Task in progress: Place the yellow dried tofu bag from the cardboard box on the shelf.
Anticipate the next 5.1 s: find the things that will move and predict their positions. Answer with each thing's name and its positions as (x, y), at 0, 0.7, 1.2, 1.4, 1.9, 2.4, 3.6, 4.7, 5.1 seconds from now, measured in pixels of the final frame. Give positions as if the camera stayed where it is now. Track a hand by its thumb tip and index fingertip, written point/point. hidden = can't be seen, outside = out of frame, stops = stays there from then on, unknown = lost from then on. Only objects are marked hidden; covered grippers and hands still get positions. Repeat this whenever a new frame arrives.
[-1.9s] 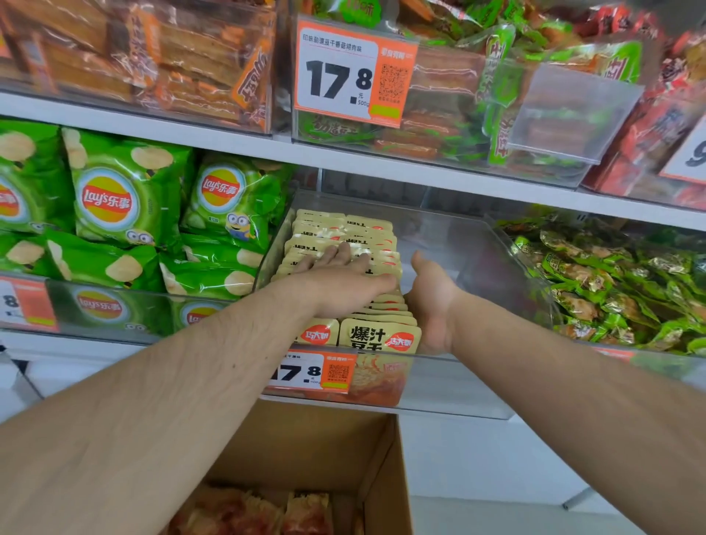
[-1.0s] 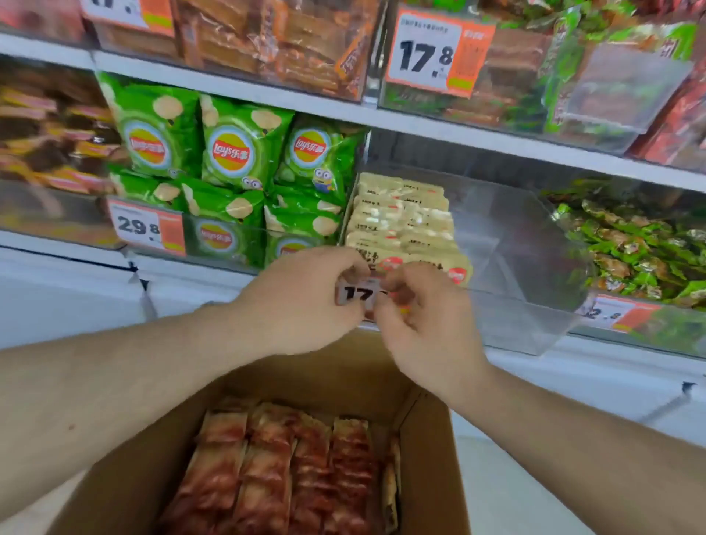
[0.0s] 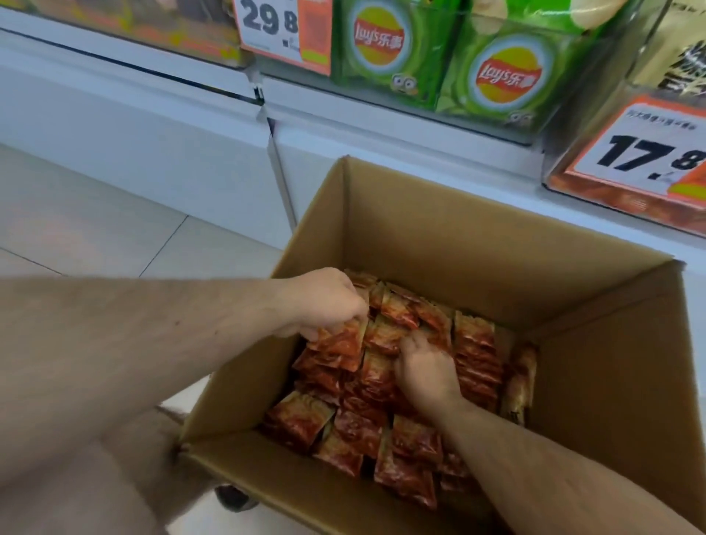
yellow dried tofu bag: hidden (396, 325) (352, 323) (349, 321) (344, 317) hidden hidden hidden hidden
yellow dried tofu bag: hidden hidden hidden (428, 309) (416, 278) (442, 263) outside outside outside
left hand: (363, 311)/(361, 315) (352, 309)/(336, 338) (358, 326)/(355, 314) (357, 322)/(357, 310) (344, 301)/(345, 304) (451, 242)/(462, 236) outside outside outside
right hand: (401, 364)/(404, 358) (422, 326)/(420, 330) (428, 334)/(427, 326) (429, 313)/(437, 306) (439, 276)/(438, 278) (475, 340)/(477, 328) outside outside outside

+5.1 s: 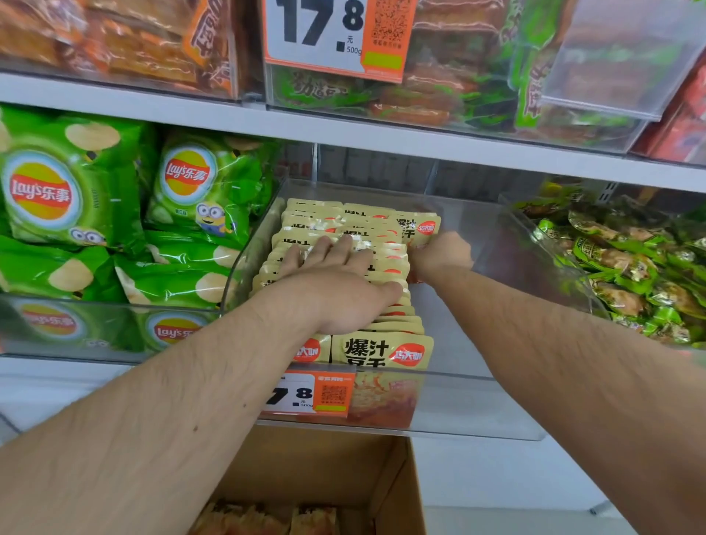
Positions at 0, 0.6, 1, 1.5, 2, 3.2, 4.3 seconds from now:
yellow dried tofu bag: hidden hidden hidden hidden (303, 523) outside hidden
left hand: (397, 279)/(371, 243) (395, 267)/(362, 233) (221, 529)/(238, 444) outside outside outside outside
right hand: (416, 246)/(423, 256) (425, 255)/(429, 259) (233, 495)/(231, 503) outside (317, 521)/(318, 519) outside outside

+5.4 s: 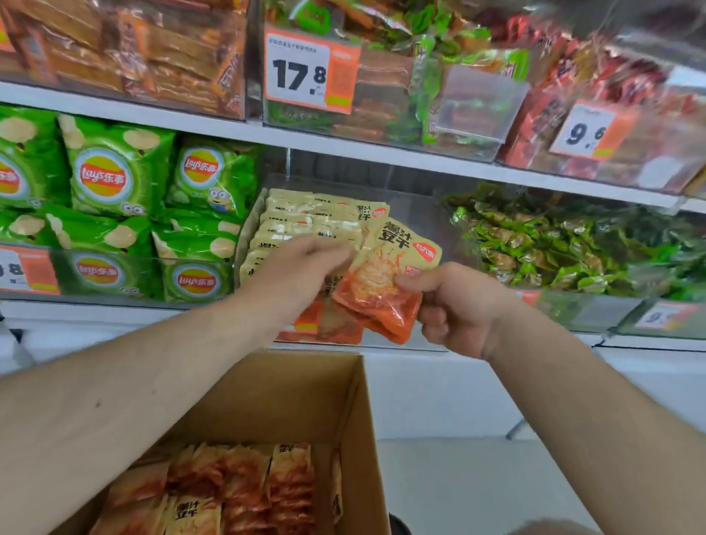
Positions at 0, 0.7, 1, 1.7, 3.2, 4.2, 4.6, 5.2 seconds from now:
yellow dried tofu bag: (387, 277) (381, 233) (375, 232) (374, 231) hidden hidden hidden hidden
yellow dried tofu bag: hidden hidden hidden hidden hidden (209, 507) (173, 482) (157, 492)
yellow dried tofu bag: hidden hidden hidden hidden (259, 467) (259, 467) (259, 467) (280, 462)
left hand: (351, 245)/(355, 252) (350, 248)/(334, 226) (349, 248)/(334, 226) (349, 249)/(334, 227) (195, 471)/(204, 467) (183, 510)/(189, 454) (164, 493)/(170, 473) (151, 503)/(163, 474)
right hand: (392, 286)/(398, 280) (381, 243)/(387, 241) (373, 235)/(372, 242) (368, 246)/(361, 245) (293, 472)/(323, 480) (214, 459)/(214, 467) (272, 421)/(275, 424) (285, 477)/(297, 469)

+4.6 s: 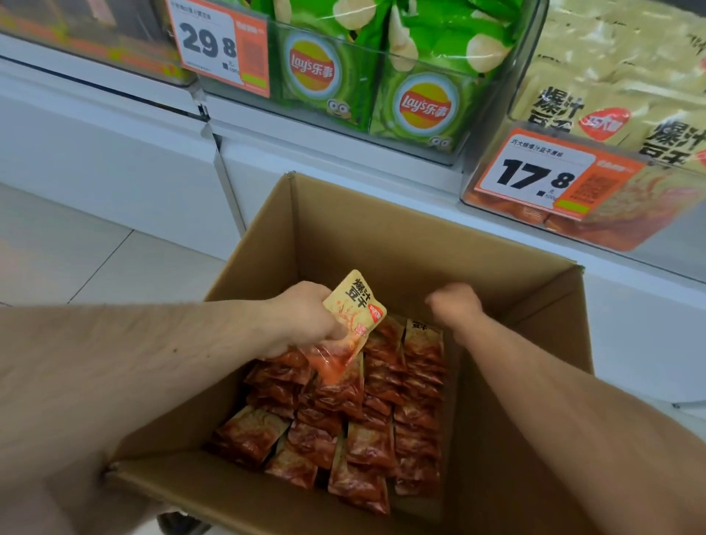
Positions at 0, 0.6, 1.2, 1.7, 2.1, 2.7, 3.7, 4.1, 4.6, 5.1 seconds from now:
yellow dried tofu bag: (344, 325) (328, 326) (391, 308) hidden hidden hidden hidden hidden hidden hidden
yellow dried tofu bag: (424, 342) (426, 340) (468, 308) (468, 282) (579, 259) outside (691, 86) (682, 86) outside outside
left hand: (346, 335)/(348, 318) (327, 337)/(336, 316) (382, 340)/(432, 305) (455, 301)/(463, 261) (520, 279)/(546, 230) outside (694, 94)/(662, 45) (693, 95)/(661, 46) outside (383, 296)/(393, 272)
right hand: (430, 300)/(429, 304) (422, 352)/(431, 349) (479, 335)/(461, 329) (464, 318)/(475, 317) (532, 272)/(523, 253) outside (666, 96)/(663, 111) (655, 113)/(644, 119) outside (439, 277)/(432, 281)

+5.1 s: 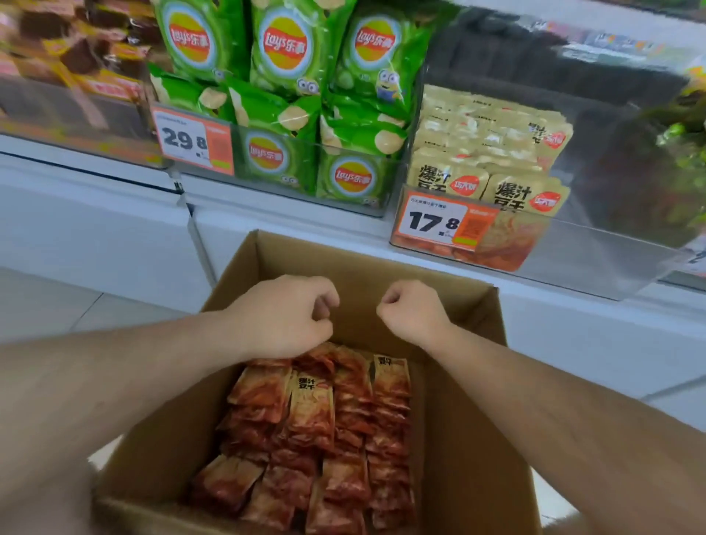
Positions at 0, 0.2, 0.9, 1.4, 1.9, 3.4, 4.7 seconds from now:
yellow dried tofu bag: hidden hidden (317, 318) (269, 344) (261, 354) hidden hidden
yellow dried tofu bag: hidden hidden hidden hidden (343, 340) (453, 264) (549, 162)
left hand: (333, 322)/(341, 303) (314, 320)/(322, 310) (291, 304)/(286, 334) (272, 351)/(280, 338) (259, 352)/(269, 342) (448, 265)/(454, 206) (549, 168)/(527, 147)
right hand: (384, 306)/(379, 310) (373, 354)/(374, 356) (335, 331)/(337, 331) (352, 364)/(352, 363) (359, 340)/(358, 339) (448, 274)/(443, 262) (532, 174)/(541, 172)

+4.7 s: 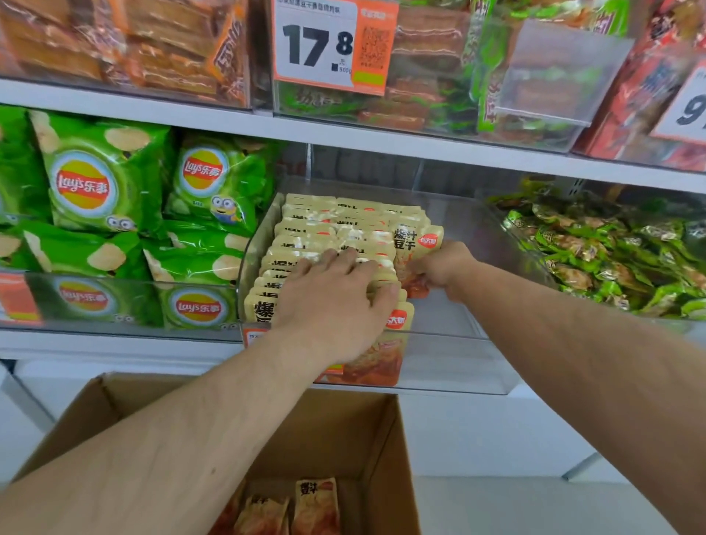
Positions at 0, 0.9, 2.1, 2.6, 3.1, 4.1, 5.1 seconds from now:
yellow dried tofu bag: (415, 256) (414, 253) (397, 263) stops
yellow dried tofu bag: hidden hidden hidden hidden (152, 475) (46, 495) hidden
yellow dried tofu bag: hidden hidden hidden hidden hidden (166, 498) (111, 506)
left hand: (392, 280)/(377, 254) (392, 280)/(379, 253) (178, 454)/(197, 409) (93, 457)/(92, 454) (86, 476)/(92, 486) (62, 485)/(63, 463) (109, 497)/(158, 478)
right hand: (405, 266)/(415, 261) (419, 271)/(411, 271) (224, 412)/(210, 413) (178, 498)/(168, 504) (176, 469)/(173, 470) (186, 502)/(179, 506) outside

